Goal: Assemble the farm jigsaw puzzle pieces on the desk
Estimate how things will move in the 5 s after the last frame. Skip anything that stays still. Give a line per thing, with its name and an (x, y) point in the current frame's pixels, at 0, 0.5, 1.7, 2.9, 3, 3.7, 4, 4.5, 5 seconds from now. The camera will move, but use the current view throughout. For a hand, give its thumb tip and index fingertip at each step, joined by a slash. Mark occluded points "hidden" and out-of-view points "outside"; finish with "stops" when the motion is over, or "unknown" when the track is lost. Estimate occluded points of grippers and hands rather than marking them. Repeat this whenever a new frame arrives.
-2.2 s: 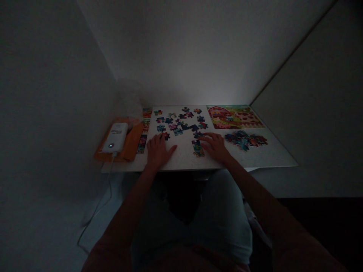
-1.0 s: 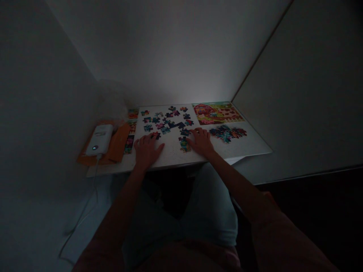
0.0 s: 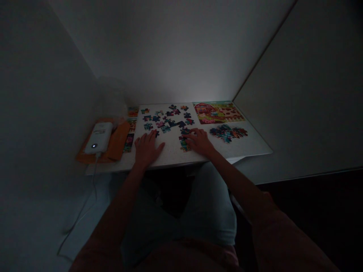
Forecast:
orange and teal puzzle piece: (145, 111) (145, 111) (144, 112) (165, 146) (165, 145) (167, 148) stops
left hand: (162, 143)/(156, 131) (161, 143)/(157, 131) (147, 113)/(148, 111) (162, 148)/(159, 141) (162, 151)/(159, 141) (164, 151)/(163, 145) stops
right hand: (186, 141)/(183, 135) (185, 143)/(183, 137) (185, 143)/(186, 135) (185, 143)/(188, 132) (185, 143)/(188, 132) (185, 142)/(188, 133) (184, 143)/(186, 134) (184, 148)/(183, 138) (184, 149)/(183, 139)

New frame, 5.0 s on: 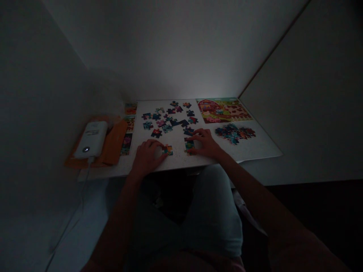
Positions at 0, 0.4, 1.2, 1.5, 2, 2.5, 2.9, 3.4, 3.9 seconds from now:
left hand: (165, 154)/(163, 147) (165, 154)/(163, 148) (166, 154)/(163, 148) (166, 154)/(163, 148) (166, 154)/(162, 147) (166, 154)/(161, 148) (166, 155)/(161, 146) (164, 146)/(160, 139) (161, 114)/(156, 110)
right hand: (188, 151)/(186, 140) (188, 149)/(188, 137) (189, 146)/(190, 136) (189, 146)/(190, 136) stops

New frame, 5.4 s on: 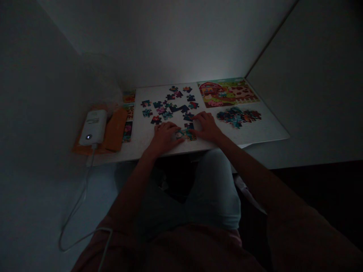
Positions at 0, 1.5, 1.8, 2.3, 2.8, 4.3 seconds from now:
dark purple and teal puzzle piece: (167, 104) (167, 104) (167, 104) (167, 104) (167, 104) (173, 121)
left hand: (182, 140)/(181, 131) (165, 142)/(165, 136) stops
right hand: (190, 131)/(190, 120) (187, 133)/(186, 125) (188, 132)/(186, 125) (185, 120)/(185, 116) (168, 109)/(167, 102) (172, 118)/(175, 114)

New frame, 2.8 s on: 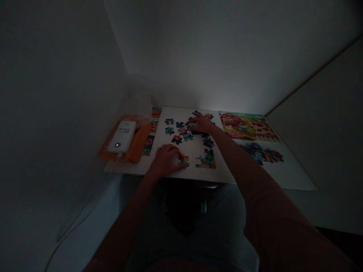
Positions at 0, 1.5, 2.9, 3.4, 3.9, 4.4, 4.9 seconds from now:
orange and teal puzzle piece: (184, 161) (184, 159) (185, 158) (186, 158) (183, 158) (178, 158) (177, 155)
dark purple and teal puzzle piece: (189, 125) (197, 144) (195, 161) stops
left hand: (184, 166)/(181, 158) (184, 164)/(182, 156) (190, 163)/(189, 155) (189, 163)/(188, 154) (188, 164)/(186, 155) (180, 162)/(179, 155) (179, 159)/(177, 152)
right hand: (188, 129)/(188, 122) (196, 141)/(197, 137) (202, 170)/(198, 159) (201, 170)/(197, 159) (201, 170)/(198, 160) (203, 169)/(199, 161) (197, 144)/(197, 139)

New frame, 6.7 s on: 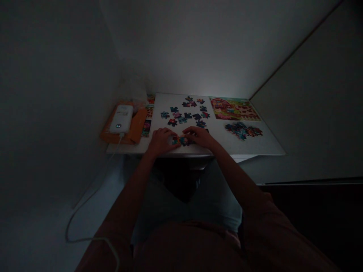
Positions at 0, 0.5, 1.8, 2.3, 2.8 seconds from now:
right hand: (185, 136)/(183, 134) (184, 146)/(182, 138) (189, 147)/(186, 141) stops

